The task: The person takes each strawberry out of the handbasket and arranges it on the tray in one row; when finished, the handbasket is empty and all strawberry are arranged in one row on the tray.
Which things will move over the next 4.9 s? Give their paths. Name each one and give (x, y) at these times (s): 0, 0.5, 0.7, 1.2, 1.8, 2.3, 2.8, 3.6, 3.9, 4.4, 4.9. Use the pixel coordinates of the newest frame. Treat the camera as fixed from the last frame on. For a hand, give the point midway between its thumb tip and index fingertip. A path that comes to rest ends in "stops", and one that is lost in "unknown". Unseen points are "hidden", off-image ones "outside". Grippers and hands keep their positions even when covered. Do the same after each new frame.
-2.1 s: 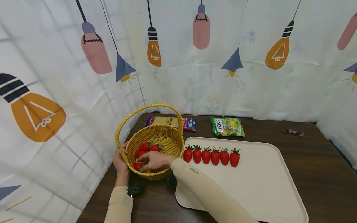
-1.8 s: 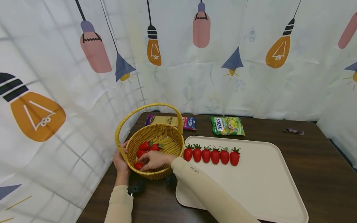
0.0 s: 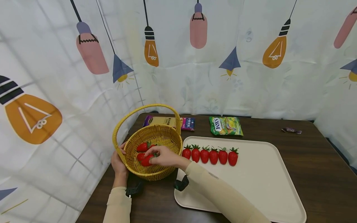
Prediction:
red strawberry: (147, 160) (157, 155) (162, 153) (180, 146) (201, 148) (220, 148) (239, 142) (252, 150) (252, 154) (250, 158) (248, 159)
right hand: (141, 161) (152, 152) (157, 149) (176, 142) (196, 145) (217, 144) (237, 138) (249, 146) (249, 151) (246, 156) (244, 157)

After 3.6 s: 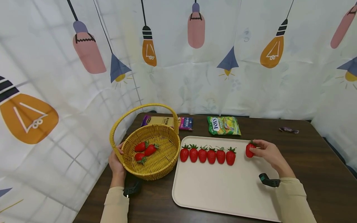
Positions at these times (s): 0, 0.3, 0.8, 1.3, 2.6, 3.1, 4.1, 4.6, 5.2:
red strawberry: (250, 150) (250, 154) (248, 158) (245, 159) (241, 158) stops
right hand: (247, 146) (247, 151) (244, 156) (242, 156) (237, 156) (237, 154) (237, 138) (199, 141) (165, 147)

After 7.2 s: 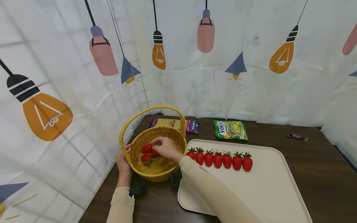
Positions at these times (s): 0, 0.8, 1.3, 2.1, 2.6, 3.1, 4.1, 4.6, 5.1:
red strawberry: (155, 153) (155, 153) (155, 153) (154, 161) (151, 166) (151, 163) (160, 153) (176, 153) (194, 153)
right hand: (145, 147) (140, 156) (148, 147) (147, 161) (145, 167) (144, 165) (152, 151) (169, 149) (188, 149)

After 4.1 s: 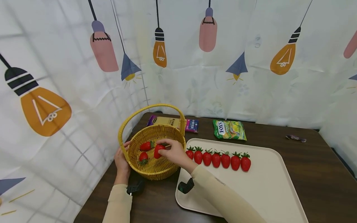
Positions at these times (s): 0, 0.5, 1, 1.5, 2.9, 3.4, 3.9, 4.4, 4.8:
red strawberry: (159, 151) (175, 151) (193, 152) (214, 153) (267, 154) (263, 162) (261, 164) (259, 165) (256, 165)
right hand: (151, 149) (168, 147) (187, 147) (210, 147) (263, 150) (260, 159) (257, 161) (255, 162) (252, 162)

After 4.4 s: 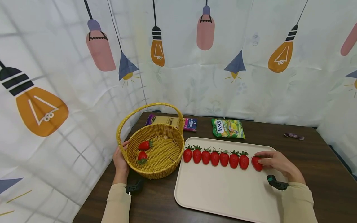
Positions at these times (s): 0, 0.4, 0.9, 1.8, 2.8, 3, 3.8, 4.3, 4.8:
right hand: (253, 160) (251, 160) (252, 155) (213, 149) (158, 156) (154, 156) (144, 154) (138, 152) (134, 158)

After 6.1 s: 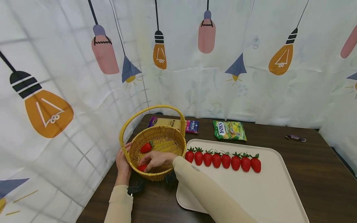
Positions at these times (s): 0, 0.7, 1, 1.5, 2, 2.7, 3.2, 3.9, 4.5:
red strawberry: (143, 168) (145, 165) (148, 162) (156, 157) (172, 152) (196, 155) (219, 159) (240, 152) (263, 150)
right hand: (135, 172) (135, 170) (138, 164) (145, 159) (163, 152) (186, 154) (210, 157) (233, 148) (257, 146)

